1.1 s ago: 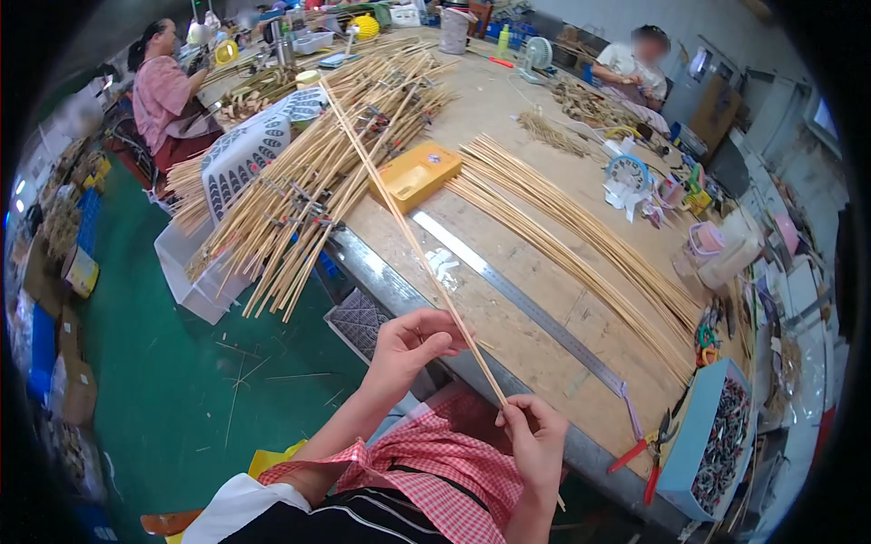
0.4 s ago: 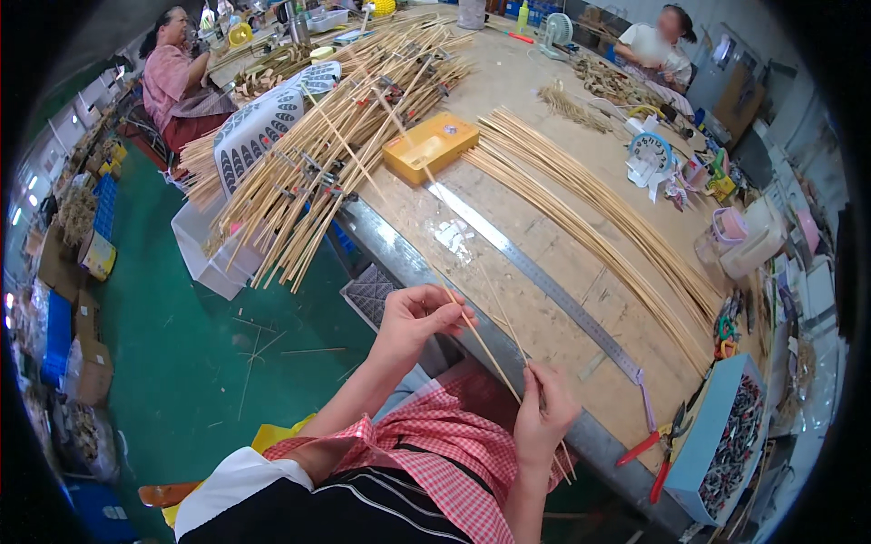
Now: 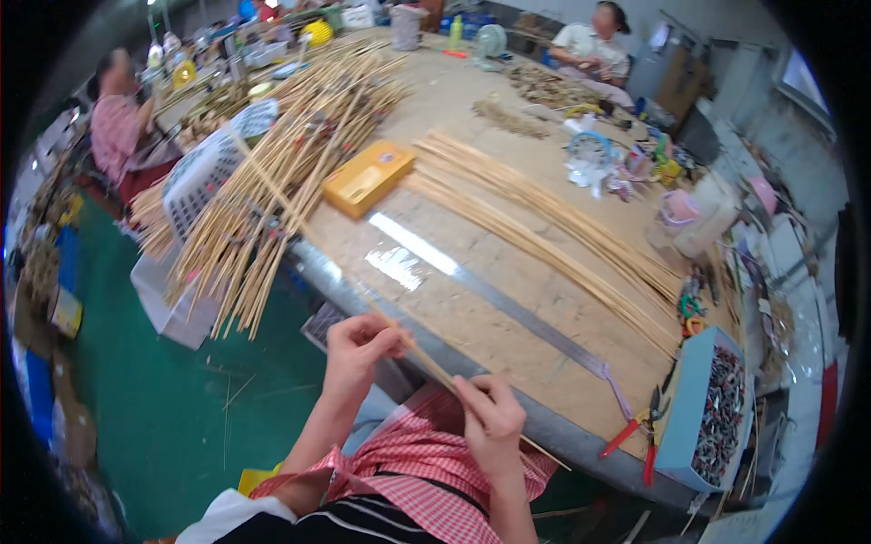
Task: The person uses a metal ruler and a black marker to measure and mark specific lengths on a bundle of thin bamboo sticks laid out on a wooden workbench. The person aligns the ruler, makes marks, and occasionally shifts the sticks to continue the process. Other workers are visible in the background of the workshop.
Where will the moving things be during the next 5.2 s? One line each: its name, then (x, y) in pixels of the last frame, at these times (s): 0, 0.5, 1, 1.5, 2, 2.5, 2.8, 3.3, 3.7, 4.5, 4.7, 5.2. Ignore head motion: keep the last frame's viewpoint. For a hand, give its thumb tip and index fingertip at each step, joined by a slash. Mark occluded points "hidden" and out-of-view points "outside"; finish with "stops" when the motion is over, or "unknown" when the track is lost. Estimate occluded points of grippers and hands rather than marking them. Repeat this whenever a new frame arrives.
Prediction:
thin bamboo stick: (354, 286) (330, 288) (328, 282) (332, 278) (347, 285) (361, 289) (365, 283) (414, 282) (579, 283) (594, 294) (580, 297) (546, 262)
thin bamboo stick: (374, 306) (472, 273) (531, 252) hidden hidden hidden hidden hidden hidden hidden hidden hidden
thin bamboo stick: hidden hidden (536, 266) (542, 208) (426, 257) (371, 294) (368, 282) (417, 281) (581, 282) (595, 294) (580, 298) (547, 263)
left hand: (394, 329)/(397, 330) (365, 320)/(366, 319) (371, 329)/(371, 325) (380, 333)/(380, 328) (389, 329)/(391, 327) (397, 335)/(401, 333) (403, 339)/(407, 336) (428, 339)/(427, 322) (518, 339)/(525, 324) (499, 340)/(504, 327) (489, 342)/(495, 328) (438, 336)/(444, 330)
right hand: (465, 402)/(458, 379) (516, 339)/(522, 319) (573, 304)/(578, 288) (602, 309)/(601, 289) (510, 357)/(506, 314) (443, 394)/(431, 355) (441, 397)/(439, 382) (445, 388)/(445, 383) (580, 260)/(578, 237) (571, 294)/(566, 304) (555, 297)/(548, 310) (712, 345)/(711, 340)

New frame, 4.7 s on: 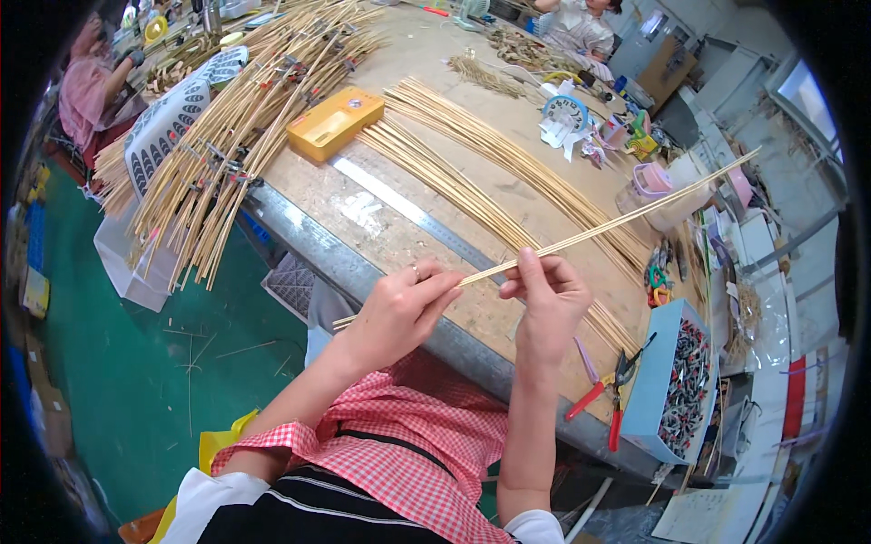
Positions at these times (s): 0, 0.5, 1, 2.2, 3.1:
thin bamboo stick: (551, 249) (517, 213) (491, 201) hidden (660, 335)
thin bamboo stick: (551, 250) (517, 215) (493, 204) hidden (662, 339)
left hand: (456, 291)/(462, 277) (402, 285)/(409, 279) (373, 280)/(381, 272) (331, 239)/(339, 233) (401, 350)/(401, 353)
right hand: (525, 248)/(518, 261) (681, 316)/(680, 311) (661, 376)/(668, 378) (684, 362)/(694, 353) (615, 348)/(589, 357)

